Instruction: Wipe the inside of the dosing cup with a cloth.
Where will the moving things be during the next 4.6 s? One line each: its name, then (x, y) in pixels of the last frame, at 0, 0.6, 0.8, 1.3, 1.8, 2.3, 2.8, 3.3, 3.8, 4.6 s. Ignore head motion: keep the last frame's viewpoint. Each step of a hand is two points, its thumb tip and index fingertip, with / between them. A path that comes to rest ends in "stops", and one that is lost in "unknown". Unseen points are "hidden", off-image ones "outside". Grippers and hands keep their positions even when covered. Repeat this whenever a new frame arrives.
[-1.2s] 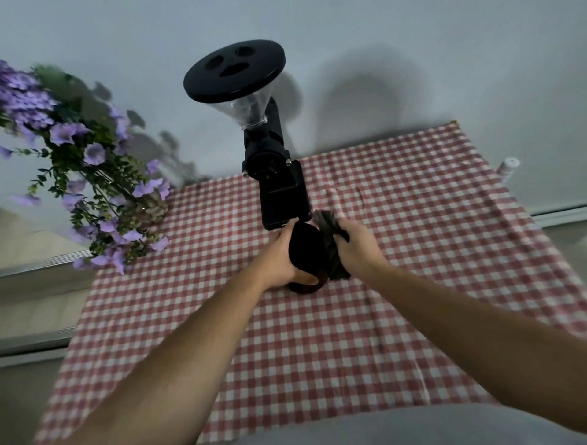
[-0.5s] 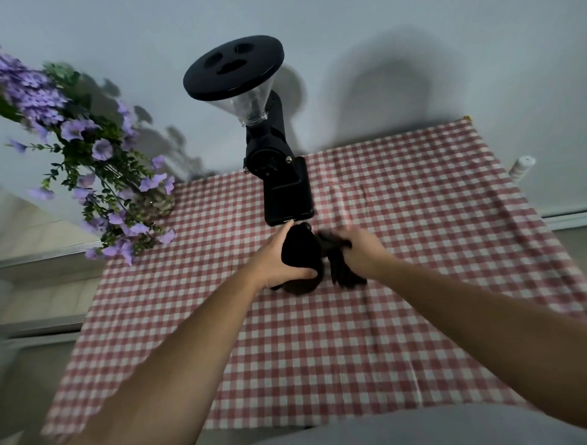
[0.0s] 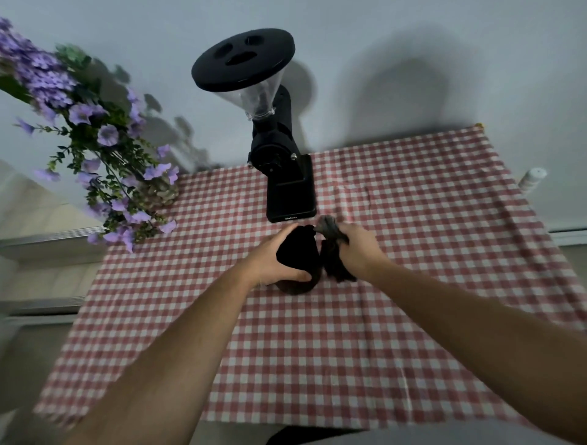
black dosing cup: (299, 258) (296, 259) (291, 265) (288, 261) (287, 261) (287, 262) (289, 262) (289, 262) (287, 262) (285, 257)
dark gray cloth: (333, 250) (327, 245) (333, 258) (315, 299) (323, 272) (323, 250) (328, 267) (338, 279) (332, 252) (333, 270)
left hand: (309, 277)/(299, 223) (309, 282)/(298, 222) (297, 288)/(274, 226) (307, 270)/(259, 236) (305, 273)/(264, 238) (311, 276)/(269, 241) (307, 274)/(267, 240) (307, 274)/(269, 241) (296, 282)/(271, 238) (307, 281)/(263, 230)
right hand: (338, 241)/(326, 232) (335, 235)/(306, 217) (339, 245)/(316, 237) (318, 292)/(314, 280) (332, 263)/(316, 252) (345, 285)/(316, 262) (340, 257)/(325, 241) (348, 271)/(332, 255) (345, 244)/(326, 231) (342, 261)/(322, 254)

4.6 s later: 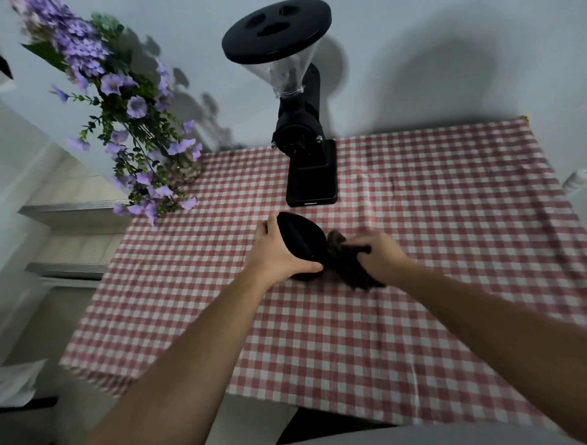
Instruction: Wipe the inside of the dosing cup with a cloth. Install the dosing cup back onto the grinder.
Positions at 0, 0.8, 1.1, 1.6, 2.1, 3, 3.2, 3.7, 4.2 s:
black dosing cup: (302, 242) (300, 246) (300, 246) (300, 244) (300, 244) (295, 245) (300, 244) (308, 218) (307, 213)
dark gray cloth: (349, 260) (333, 246) (337, 231) (323, 230) (372, 218) (376, 255) stops
left hand: (322, 268)/(282, 213) (294, 282)/(301, 208) (295, 283)/(305, 210) (299, 280)/(300, 205) (297, 281)/(300, 205) (301, 276)/(286, 266) (288, 271)/(281, 267) (274, 213)/(277, 206) (275, 209)/(278, 202)
right hand: (360, 251)/(339, 242) (340, 245)/(326, 231) (342, 225)/(328, 212) (324, 231)/(303, 222) (373, 239)/(358, 219) (301, 207)/(290, 209) (319, 203)/(303, 209) (342, 199)/(333, 197) (339, 199)/(334, 197)

